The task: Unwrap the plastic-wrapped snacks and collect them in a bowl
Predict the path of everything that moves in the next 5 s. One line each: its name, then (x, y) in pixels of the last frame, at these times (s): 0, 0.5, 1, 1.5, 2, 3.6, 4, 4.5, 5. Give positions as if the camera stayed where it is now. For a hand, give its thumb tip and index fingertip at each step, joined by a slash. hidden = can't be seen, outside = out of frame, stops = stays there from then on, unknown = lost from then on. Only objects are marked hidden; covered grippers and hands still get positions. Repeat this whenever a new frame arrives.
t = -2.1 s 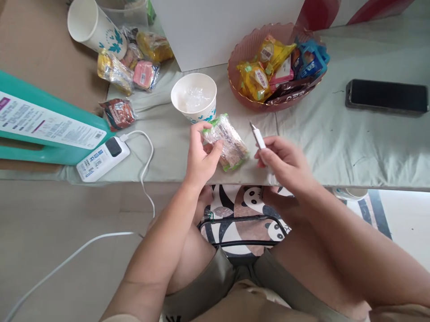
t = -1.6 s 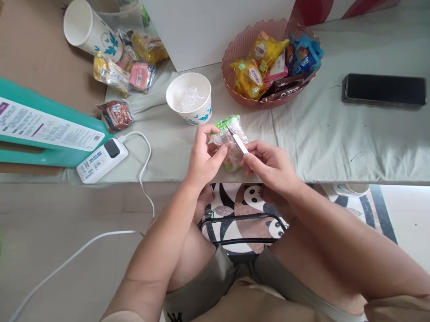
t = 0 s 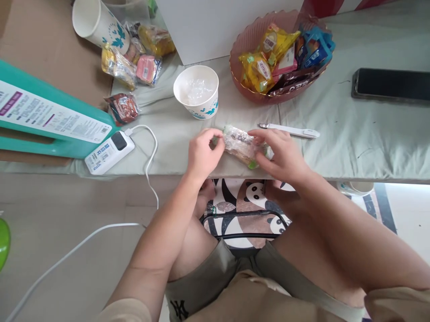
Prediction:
green-edged cracker packet: (241, 143) (236, 137) (236, 140) (242, 137) (258, 124) (261, 38) stops
green-edged cracker packet: (239, 152) (234, 149) (235, 150) (242, 151) (238, 135) outside outside (281, 9) (280, 16)
clear plastic wrap: (239, 146) (247, 142) (245, 144) (203, 119) (173, 127) (207, 135) (209, 133) (209, 130) (211, 129)
left hand: (220, 140)/(222, 137) (195, 144)/(192, 127) (196, 110)/(199, 116) (135, 67)/(164, 88) (79, 87)/(99, 94) (186, 102)/(181, 116) (191, 103)/(185, 117) (191, 103)/(187, 114) (196, 101)/(190, 115)
right hand: (259, 152)/(249, 136) (313, 134)/(304, 130) (228, 172)/(223, 169) (253, 127)/(234, 134) (237, 140)/(236, 134) outside outside (294, 17)/(293, 9) (292, 19)/(288, 22)

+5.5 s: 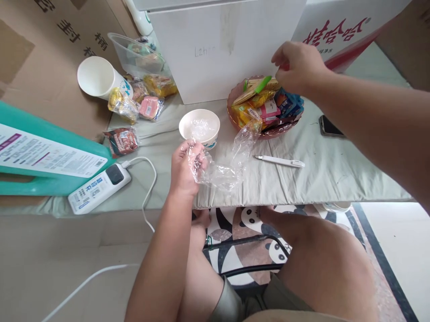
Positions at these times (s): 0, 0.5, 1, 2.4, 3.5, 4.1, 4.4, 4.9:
clear plastic wrap: (221, 167) (221, 168) (215, 189) (247, 179) (240, 181) (235, 186) (239, 181) (234, 179)
left hand: (205, 140)/(200, 150) (206, 142)/(199, 150) (201, 151)/(196, 161) (216, 175)/(210, 170) (195, 166)/(190, 165) (187, 161)/(187, 170) (191, 163)/(188, 161) (193, 166)/(191, 157)
right hand: (283, 72)/(273, 64) (278, 83)/(275, 83) (247, 165)/(244, 167) (291, 149)/(282, 162) (285, 167)/(287, 172) (280, 176)/(281, 155) (283, 163)/(283, 161) (272, 170)/(278, 157)

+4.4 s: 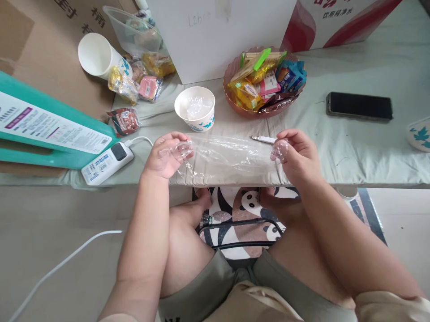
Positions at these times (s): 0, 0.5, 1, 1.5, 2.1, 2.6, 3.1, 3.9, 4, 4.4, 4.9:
clear plastic wrap: (228, 158) (225, 157) (219, 158) (219, 158) (223, 159) (221, 167) (226, 167) (235, 156) (235, 154) stops
left hand: (182, 139)/(180, 138) (185, 144)/(184, 135) (182, 137)/(183, 137) (183, 138)/(183, 138) (184, 140)/(182, 138) (189, 158)/(191, 137) (186, 133)/(188, 123) (230, 156)/(218, 134) (232, 157)/(214, 128) (228, 159)/(215, 128) (223, 155)/(225, 154)
right hand: (273, 141)/(275, 140) (264, 149)/(272, 137) (250, 166)/(249, 170) (251, 170)/(247, 163) (268, 158)/(264, 160) (259, 158)/(257, 152) (235, 174)/(241, 178) (246, 151)/(244, 164) (246, 153)/(246, 152) (249, 159)/(250, 142) (249, 157)/(248, 153)

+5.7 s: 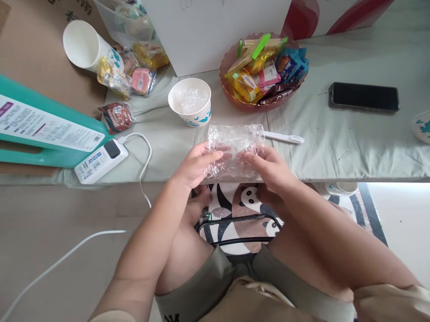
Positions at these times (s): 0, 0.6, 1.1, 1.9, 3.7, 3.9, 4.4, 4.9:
clear plastic wrap: (234, 152) (235, 161) (231, 152) (235, 154) (200, 99) (198, 98) (194, 96) (194, 96)
left hand: (225, 151)/(224, 147) (217, 151)/(212, 148) (215, 160)/(209, 149) (239, 159)/(238, 148) (202, 109)/(201, 105) (201, 99)/(204, 95) (204, 148)/(185, 155) (114, 132)/(113, 155)
right hand: (240, 153)/(244, 160) (253, 147)/(253, 148) (242, 159)/(249, 139) (242, 162)/(246, 158) (238, 164)/(233, 163) (236, 164)/(231, 163) (232, 159)/(243, 163) (180, 155)/(181, 146)

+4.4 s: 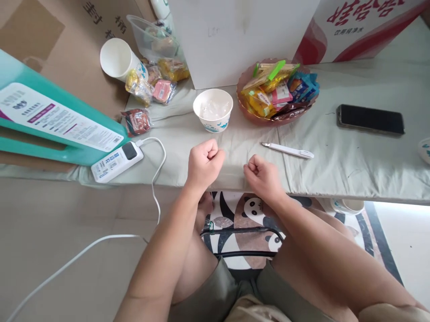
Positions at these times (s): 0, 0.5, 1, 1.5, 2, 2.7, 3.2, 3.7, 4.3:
white utility knife: (288, 150) (288, 150) (288, 150) (288, 150) (288, 150) (260, 151) (247, 155) (270, 148) (288, 149)
red-brown snack packets: (137, 121) (137, 121) (137, 123) (195, 150) (240, 154) (233, 143) (222, 137) (233, 152) (237, 157)
clear plastic wrap: (138, 120) (138, 120) (138, 123) (195, 150) (240, 155) (233, 143) (223, 138) (233, 152) (237, 155)
left hand: (221, 156)/(203, 161) (140, 135)/(136, 157) (131, 141)/(136, 159) (144, 135)/(141, 157) (239, 158)/(235, 143) (238, 156)/(225, 131) (227, 151)/(208, 130) (232, 156)/(218, 146) (230, 161)/(225, 159)
right hand: (245, 168)/(256, 173) (195, 160)/(197, 152) (145, 134)/(132, 113) (190, 149)/(189, 146) unknown

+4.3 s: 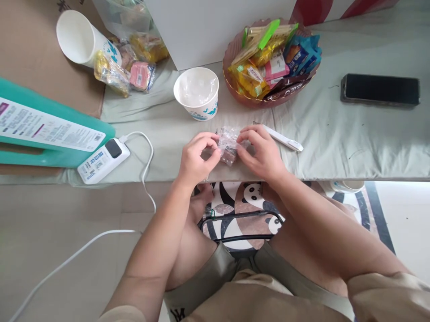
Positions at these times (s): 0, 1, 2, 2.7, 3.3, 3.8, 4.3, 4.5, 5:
red-brown snack packets: (228, 147) (228, 150) (229, 150) (230, 151) (254, 133) (313, 25) (285, 69) stops
clear plastic wrap: (228, 145) (224, 148) (229, 158) (215, 174) (207, 162) (200, 163) (196, 169) (208, 156) (223, 141)
left hand: (220, 152)/(214, 151) (221, 145)/(207, 130) (155, 150)/(169, 172) (205, 138)/(204, 146) (178, 135)/(175, 143) (185, 135)/(182, 141) (176, 136)/(175, 151) (175, 129)/(174, 135) (188, 131)/(183, 130)
right hand: (237, 148)/(235, 143) (259, 136)/(258, 140) (278, 143)/(269, 152) (232, 165)/(221, 139) (250, 136)/(251, 121) (297, 60)/(316, 11) (235, 162)/(246, 129) (255, 129)/(260, 135) (250, 141)/(255, 142)

